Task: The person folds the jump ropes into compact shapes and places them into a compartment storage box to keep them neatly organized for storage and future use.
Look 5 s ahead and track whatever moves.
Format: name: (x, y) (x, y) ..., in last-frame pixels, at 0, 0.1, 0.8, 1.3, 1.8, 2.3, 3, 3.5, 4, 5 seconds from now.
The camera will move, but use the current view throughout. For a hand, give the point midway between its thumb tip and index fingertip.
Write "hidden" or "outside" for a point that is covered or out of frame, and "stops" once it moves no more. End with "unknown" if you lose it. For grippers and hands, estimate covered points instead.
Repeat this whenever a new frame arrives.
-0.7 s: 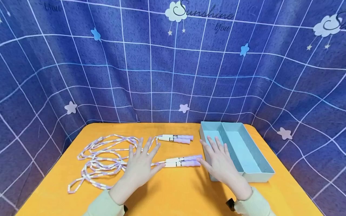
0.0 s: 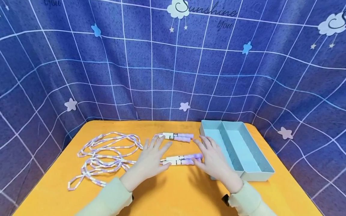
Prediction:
purple and white beaded jump rope: (173, 161) (173, 161) (177, 160) (178, 161) (178, 155) (180, 150) (180, 147) (182, 138) (192, 125) (198, 122)
left hand: (168, 153) (169, 153) (173, 160) (172, 162) (171, 152) (172, 147) (172, 147) (163, 143) (154, 151) (156, 150)
right hand: (189, 150) (188, 150) (183, 154) (181, 157) (182, 155) (185, 147) (186, 142) (195, 133) (207, 121) (215, 117)

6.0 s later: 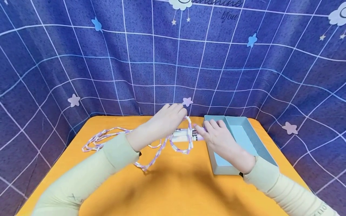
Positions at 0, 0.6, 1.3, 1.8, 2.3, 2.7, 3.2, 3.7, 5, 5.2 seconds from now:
purple and white beaded jump rope: (183, 136) (181, 143) (187, 135) (194, 122) (197, 114) (198, 113) (192, 121) (192, 135) (182, 148) (183, 147)
left hand: (180, 118) (181, 111) (168, 113) (166, 123) (176, 137) (183, 145) (189, 139) (185, 121) (170, 119) (167, 120)
right hand: (196, 128) (190, 137) (200, 130) (209, 120) (211, 114) (210, 113) (204, 119) (198, 127) (194, 141) (196, 140)

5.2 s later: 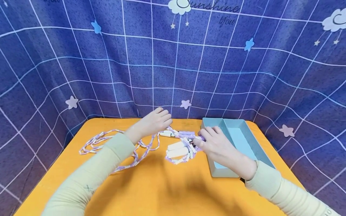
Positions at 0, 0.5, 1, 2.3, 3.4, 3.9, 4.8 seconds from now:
purple and white beaded jump rope: (181, 149) (182, 139) (190, 123) (189, 126) (181, 151) (182, 152) (189, 134)
left hand: (166, 122) (169, 132) (172, 143) (185, 148) (175, 120) (167, 118) (168, 124)
right hand: (195, 142) (197, 135) (203, 123) (199, 124) (191, 144) (193, 145) (201, 130)

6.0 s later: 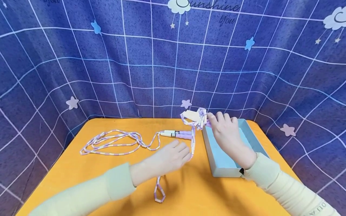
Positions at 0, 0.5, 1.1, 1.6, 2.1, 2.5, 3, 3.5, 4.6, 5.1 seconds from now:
purple and white beaded jump rope: (196, 118) (191, 129) (184, 145) (182, 154) (183, 159) (186, 167) (195, 143) (199, 119) (198, 114) (195, 121)
left hand: (184, 155) (186, 149) (180, 122) (178, 116) (173, 115) (171, 116) (168, 123) (174, 137) (191, 157) (189, 138)
right hand: (208, 118) (201, 125) (196, 136) (192, 143) (192, 146) (192, 149) (200, 135) (206, 120) (209, 115) (204, 121)

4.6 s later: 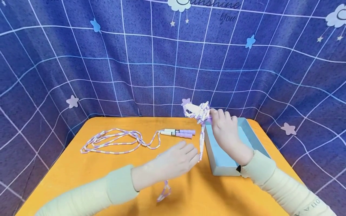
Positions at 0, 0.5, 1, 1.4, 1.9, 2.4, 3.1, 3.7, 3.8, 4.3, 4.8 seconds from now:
purple and white beaded jump rope: (198, 113) (195, 120) (190, 133) (186, 141) (188, 149) (194, 139) (203, 117) (202, 111) (201, 111) (194, 120) (191, 127)
left hand: (191, 157) (189, 137) (178, 117) (169, 108) (160, 101) (153, 107) (168, 128) (177, 144) (179, 146) (185, 155) (188, 150)
right hand: (209, 114) (204, 120) (200, 129) (198, 135) (198, 141) (203, 132) (210, 118) (210, 116) (209, 116) (206, 119) (202, 125)

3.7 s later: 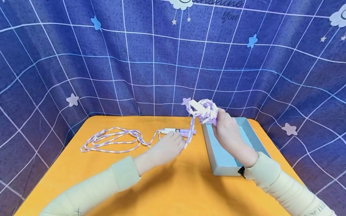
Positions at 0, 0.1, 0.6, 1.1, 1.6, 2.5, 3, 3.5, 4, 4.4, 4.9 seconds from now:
purple and white beaded jump rope: (203, 111) (202, 111) (196, 120) (192, 127) (188, 147) (187, 145) (188, 148) (194, 143) (201, 132) (207, 119) (203, 115)
left hand: (178, 144) (180, 146) (186, 156) (189, 150) (185, 131) (186, 128) (186, 124) (182, 123) (180, 119) (184, 127) (182, 133)
right hand: (211, 116) (211, 116) (207, 119) (204, 125) (197, 136) (198, 136) (197, 137) (200, 136) (207, 129) (208, 123) (210, 124)

